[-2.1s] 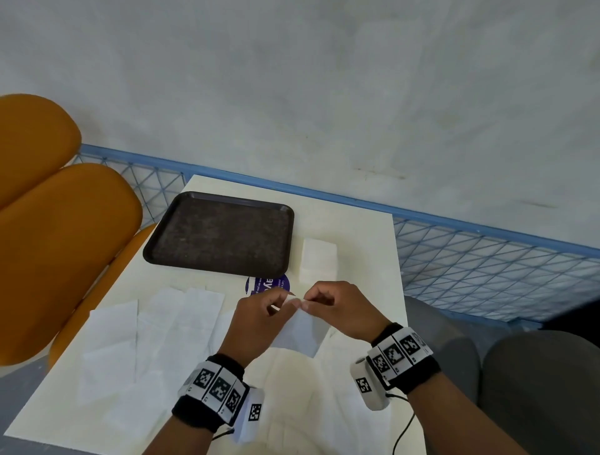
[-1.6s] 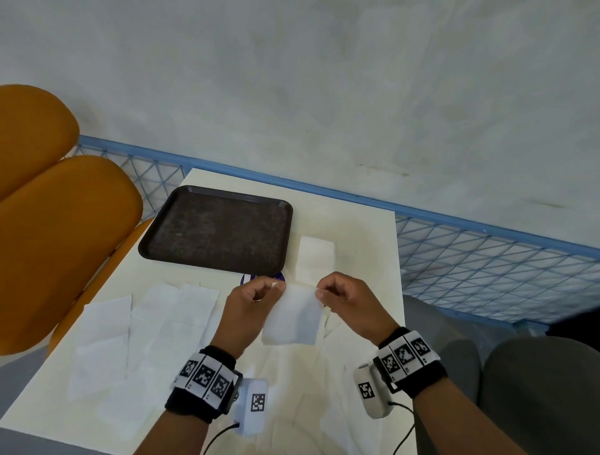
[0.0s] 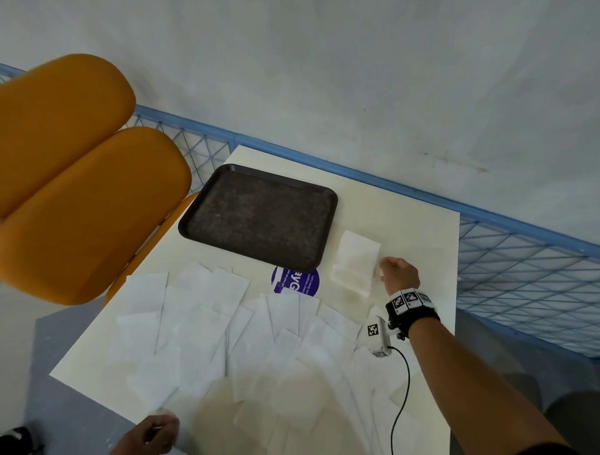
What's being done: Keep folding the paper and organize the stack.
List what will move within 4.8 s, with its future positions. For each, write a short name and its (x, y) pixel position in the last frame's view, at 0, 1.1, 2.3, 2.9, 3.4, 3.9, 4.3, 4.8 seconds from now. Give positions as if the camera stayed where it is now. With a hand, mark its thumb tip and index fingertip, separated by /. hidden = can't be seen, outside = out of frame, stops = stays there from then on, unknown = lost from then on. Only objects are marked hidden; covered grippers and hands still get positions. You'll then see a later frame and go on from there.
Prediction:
white paper napkin: (323, 352) (317, 357) (301, 361) (303, 365) (291, 374) (273, 357) (279, 353) (313, 356)
left hand: (171, 428)/(172, 427) (186, 416)/(194, 416) (294, 348)/(298, 349) (290, 346)/(301, 334) (284, 325)/(293, 326) (260, 310)/(265, 322) (262, 305)/(267, 316) (290, 323)/(283, 314)
right hand: (382, 263)/(378, 262) (341, 355)/(344, 340) (311, 303)/(316, 314) (318, 317)/(315, 313) (310, 340)/(308, 344) (290, 363)/(296, 328) (319, 337)/(319, 344) (324, 338)/(317, 329)

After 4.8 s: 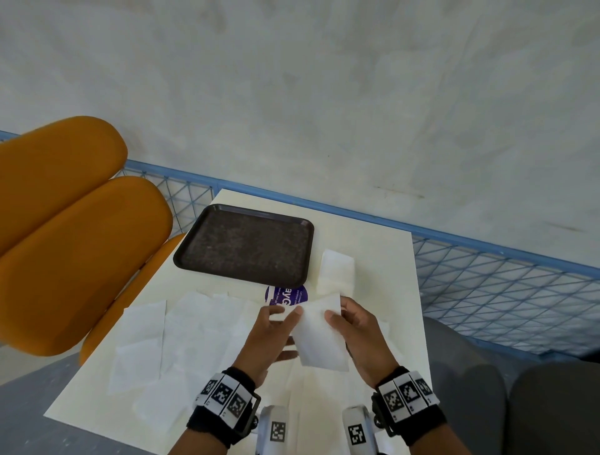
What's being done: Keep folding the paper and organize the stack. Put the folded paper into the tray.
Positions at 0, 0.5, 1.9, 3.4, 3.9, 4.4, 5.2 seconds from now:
white paper napkin: (320, 332) (323, 330) (309, 320) (337, 273) stops
left hand: (299, 307)/(290, 307) (305, 305)/(307, 307) (299, 290)/(303, 298) unknown
right hand: (327, 312)/(321, 307) (338, 310)/(327, 306) (331, 301)/(333, 308) (353, 267)/(352, 266) (327, 258)/(332, 243) (317, 282)/(322, 264) (321, 374)/(323, 346)

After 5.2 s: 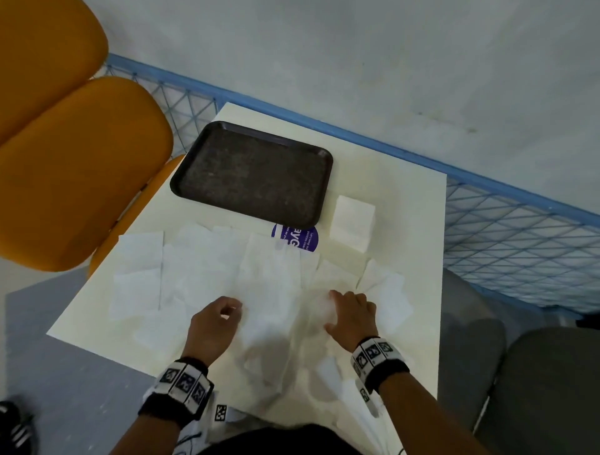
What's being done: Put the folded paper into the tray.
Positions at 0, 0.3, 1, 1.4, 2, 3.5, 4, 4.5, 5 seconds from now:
white paper napkin: (319, 324) (319, 326) (337, 289) (322, 285) (326, 293) (354, 279) (368, 216) (358, 215) (360, 215)
left hand: (237, 311)/(240, 309) (254, 305)/(259, 302) (331, 288)/(331, 287) (323, 266)/(325, 269) (324, 256)/(324, 246) (330, 270)/(334, 278) (261, 312)/(267, 308) (224, 394)/(211, 379) (229, 359)/(227, 353)
right hand: (326, 321)/(330, 293) (329, 302)/(330, 304) (362, 229)/(358, 214) (341, 247)/(340, 226) (347, 268)/(344, 270) (366, 280)/(369, 283) (375, 230)/(378, 224) (371, 222)/(371, 217) (381, 230)/(376, 227)

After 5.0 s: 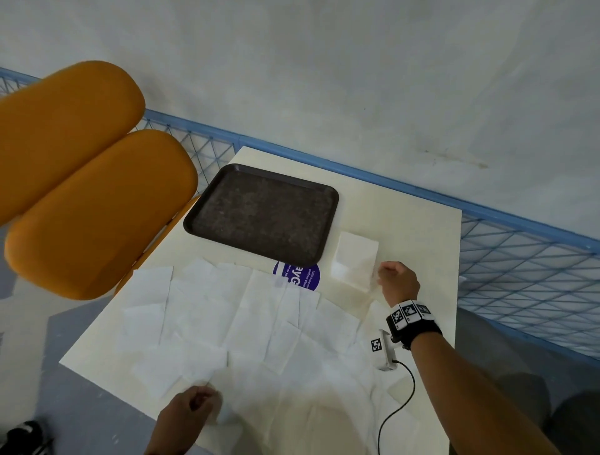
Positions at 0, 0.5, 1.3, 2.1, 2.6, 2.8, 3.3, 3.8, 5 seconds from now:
white paper napkin: (314, 371) (314, 372) (347, 365) (347, 369) (324, 367) (325, 359) (334, 349) (334, 340) hidden
left hand: (218, 402)/(217, 396) (261, 385)/(262, 384) (338, 377)/(338, 377) (339, 354)/(349, 358) (322, 340)/(318, 351) (316, 331)/(304, 306) (332, 324)/(332, 327) (311, 308)/(317, 311) unknown
right hand: (382, 271)/(377, 267) (337, 374)/(336, 345) (347, 316)/(351, 321) (360, 298)/(354, 292) (338, 339)/(329, 335) (345, 334)/(339, 337) (333, 324)/(338, 327) (377, 314)/(376, 326) unknown

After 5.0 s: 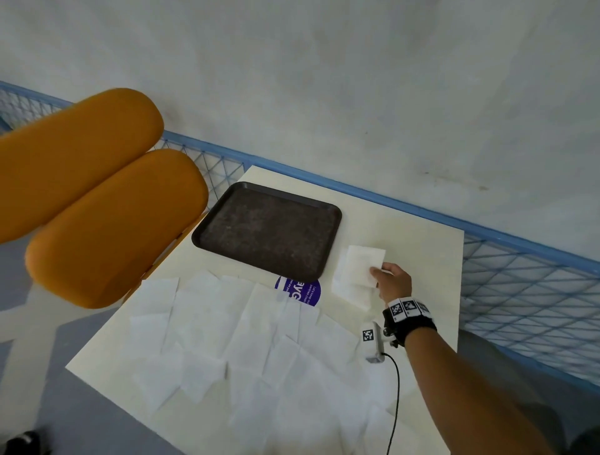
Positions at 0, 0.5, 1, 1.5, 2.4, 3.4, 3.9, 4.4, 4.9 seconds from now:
white paper napkin: (333, 343) (333, 343) (333, 343) (325, 343) (304, 344) (294, 356) (292, 360) (299, 367) (305, 349)

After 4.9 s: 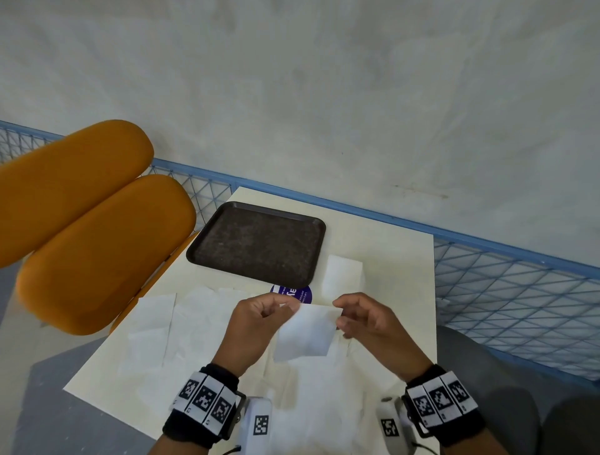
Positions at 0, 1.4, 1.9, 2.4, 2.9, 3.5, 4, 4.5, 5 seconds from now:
white paper napkin: (307, 331) (344, 272) (343, 273) (343, 273) (343, 273) (343, 273) hidden hidden hidden
white paper napkin: hidden (316, 351) (316, 351) (313, 351) (313, 347) (312, 327) (329, 327) (316, 325) (309, 326)
left hand: (293, 304)/(299, 304) (236, 410)/(238, 404) (237, 411)/(238, 407) (241, 408)/(239, 406) (236, 366)/(235, 361) (277, 342)/(271, 314) (321, 334)/(321, 320) (312, 316)/(308, 331) (301, 313)/(307, 304)
right hand: (339, 320)/(338, 313) (359, 277)/(359, 274) (369, 293)/(366, 290) (326, 351)/(329, 329) (315, 324)/(324, 334) (322, 307)/(322, 318) (327, 281)/(330, 297) (335, 262)/(325, 261) (340, 273)/(320, 280)

